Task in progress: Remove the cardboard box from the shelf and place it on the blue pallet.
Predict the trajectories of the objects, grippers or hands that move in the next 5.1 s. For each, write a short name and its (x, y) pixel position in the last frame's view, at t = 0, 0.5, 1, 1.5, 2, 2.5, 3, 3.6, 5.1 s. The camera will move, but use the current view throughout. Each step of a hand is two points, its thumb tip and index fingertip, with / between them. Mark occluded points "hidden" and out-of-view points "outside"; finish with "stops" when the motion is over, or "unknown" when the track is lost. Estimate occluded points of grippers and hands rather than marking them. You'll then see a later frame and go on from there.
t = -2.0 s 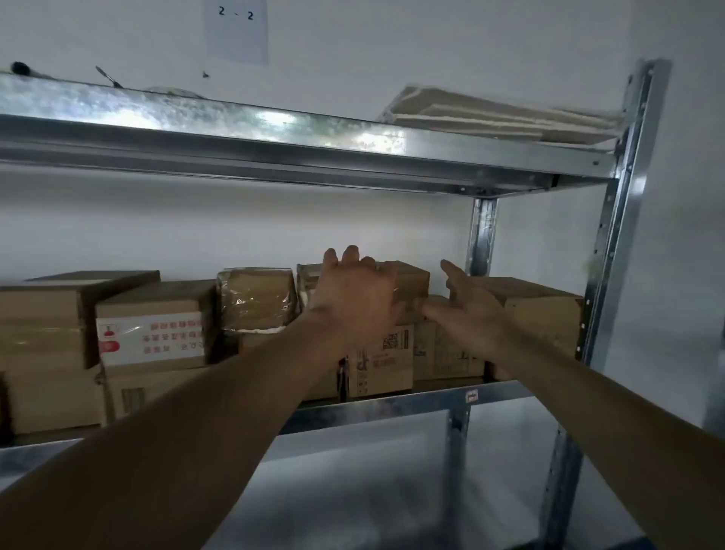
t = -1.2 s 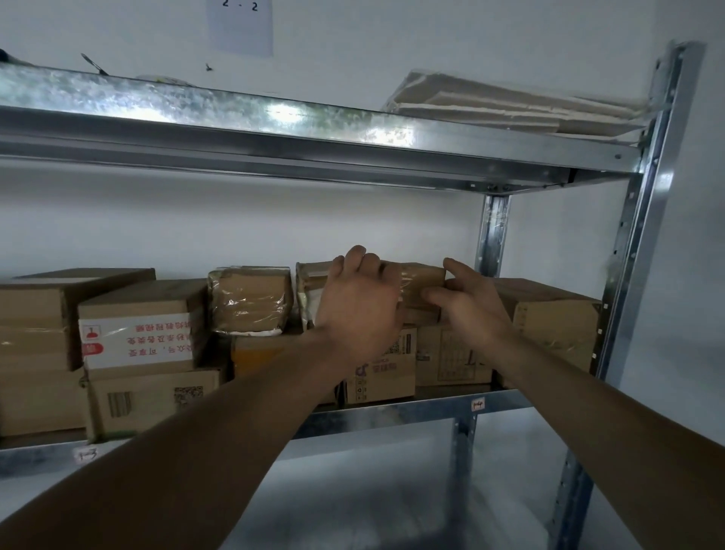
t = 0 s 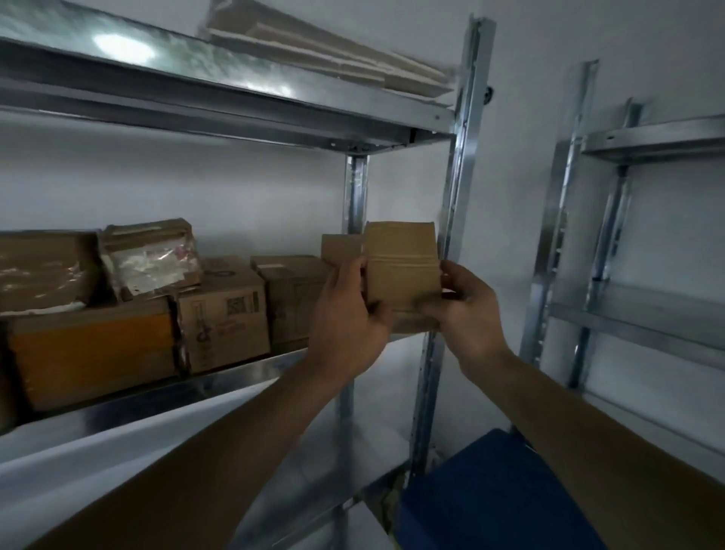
small cardboard box with handwritten label: (401, 276) (545, 355) (579, 410) (553, 422) (527, 455) (511, 451) (509, 447) (511, 434) hidden
left hand: (385, 299)/(371, 254) (539, 384)/(530, 337) (568, 415)/(556, 388) (539, 392)/(533, 400) (506, 444)/(511, 432) (491, 441)/(503, 431) (489, 436)/(498, 427) (504, 432)/(496, 404) (223, 291)/(200, 261)
right hand: (418, 308)/(419, 267) (577, 390)/(563, 348) (612, 439)/(612, 407) (579, 407)/(578, 402) (526, 465)/(541, 443) (511, 461)/(517, 444) (509, 454)/(516, 437) (516, 431)/(532, 414) (273, 286)/(278, 266)

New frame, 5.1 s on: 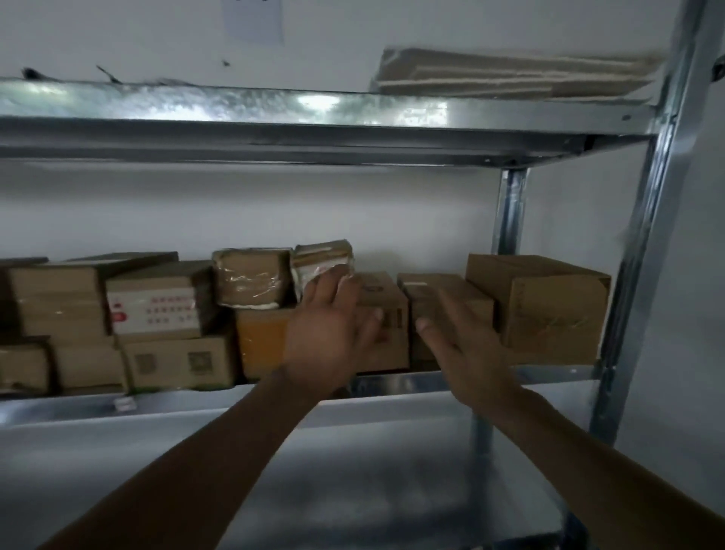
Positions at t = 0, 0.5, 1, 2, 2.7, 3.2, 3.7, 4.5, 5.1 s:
small worn cardboard box with pale labels: (323, 266) (323, 266) (358, 271) (571, 387) outside outside outside outside outside
left hand: (375, 310)/(359, 280) (321, 271)/(298, 259) (345, 260)/(341, 254) (533, 387)/(547, 368) outside outside outside outside outside
right hand: (418, 310)/(424, 290) (337, 256)/(357, 229) (391, 257)/(386, 253) (598, 401)/(614, 359) outside outside outside outside outside

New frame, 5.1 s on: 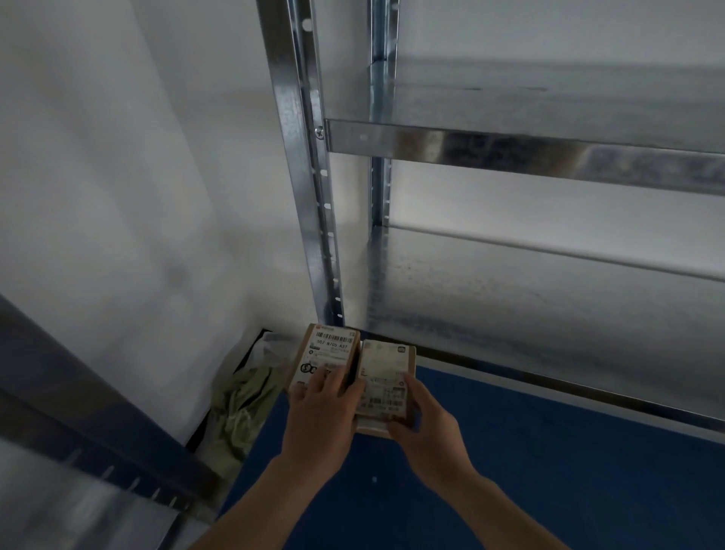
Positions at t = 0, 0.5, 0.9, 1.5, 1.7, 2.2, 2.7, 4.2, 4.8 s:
left hand: (352, 433)/(356, 389) (347, 437)/(356, 393) (341, 446)/(350, 392) (348, 509)/(305, 431) outside/(235, 537) unknown
right hand: (391, 421)/(402, 369) (384, 418)/(399, 368) (380, 426)/(397, 364) (379, 483)/(387, 390) outside/(353, 450) unknown

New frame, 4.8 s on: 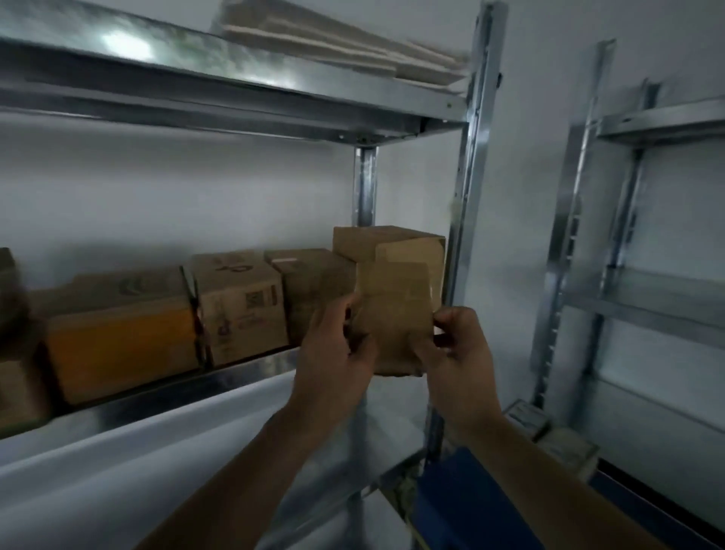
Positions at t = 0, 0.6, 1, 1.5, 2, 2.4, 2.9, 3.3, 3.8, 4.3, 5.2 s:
small cardboard box wrapped in shiny tape: (393, 316) (571, 445) (609, 505) (604, 518) (610, 519) (616, 503) (614, 517) (618, 507) (618, 480) (617, 477) (606, 457)
left hand: (369, 334)/(360, 291) (550, 458)/(533, 413) (603, 518)/(584, 457) (583, 519)/(581, 455) (591, 509)/(597, 470) (596, 504)/(589, 483) (586, 520)/(600, 502) (587, 503)/(606, 482) (585, 476)/(606, 463) (582, 475)/(603, 464) (575, 438)/(574, 406)
right hand: (413, 336)/(426, 324) (591, 462)/(609, 424) (627, 521)/(651, 478) (615, 532)/(635, 503) (624, 535)/(637, 510) (625, 511)/(654, 508) (618, 545)/(639, 528) (618, 535)/(635, 517) (626, 511)/(630, 486) (622, 503)/(629, 481) (599, 441)/(627, 419)

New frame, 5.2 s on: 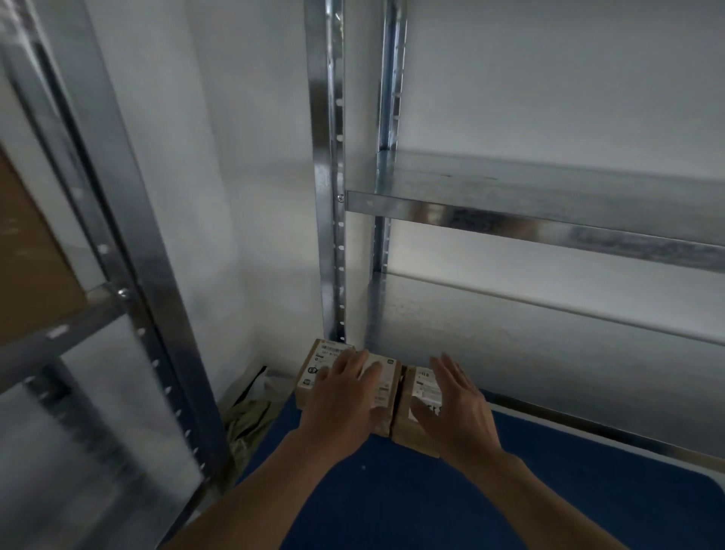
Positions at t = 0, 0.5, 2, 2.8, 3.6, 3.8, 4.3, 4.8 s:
left hand: (387, 401)/(379, 354) (368, 410)/(340, 355) unknown
right hand: (412, 392)/(432, 348) (396, 411)/(405, 353) unknown

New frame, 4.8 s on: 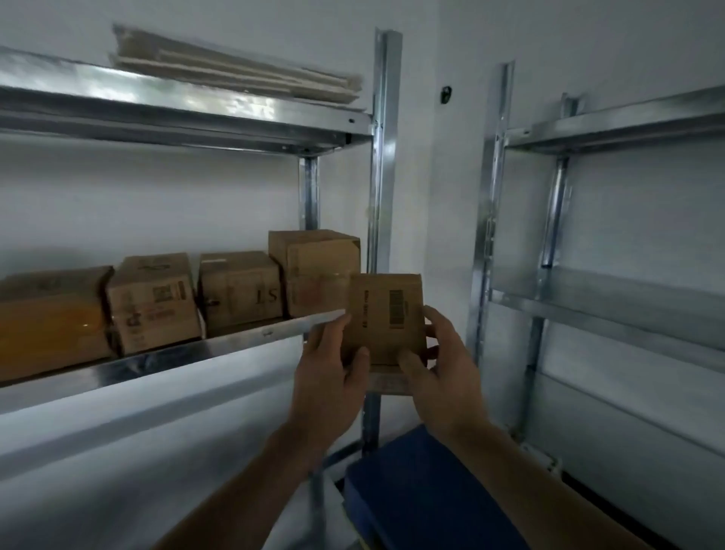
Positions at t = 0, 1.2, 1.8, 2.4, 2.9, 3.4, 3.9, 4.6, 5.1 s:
cardboard box with red-printed white tape: (385, 331) (550, 509) outside (586, 538) (587, 523) (583, 545) (589, 526) (583, 505) (578, 500)
left hand: (363, 343)/(349, 311) (526, 501)/(536, 468) (535, 542)/(545, 510) (567, 512)/(568, 505) (568, 504)/(565, 485) (556, 545)/(571, 522) (554, 523)/(570, 494) (553, 507)/(564, 481) (546, 501)/(556, 471)
right hand: (406, 354)/(416, 305) (560, 522)/(583, 500) outside (596, 547)/(617, 540) (602, 521)/(626, 534) outside outside/(598, 524) (578, 531)/(591, 500) (572, 521)/(590, 493)

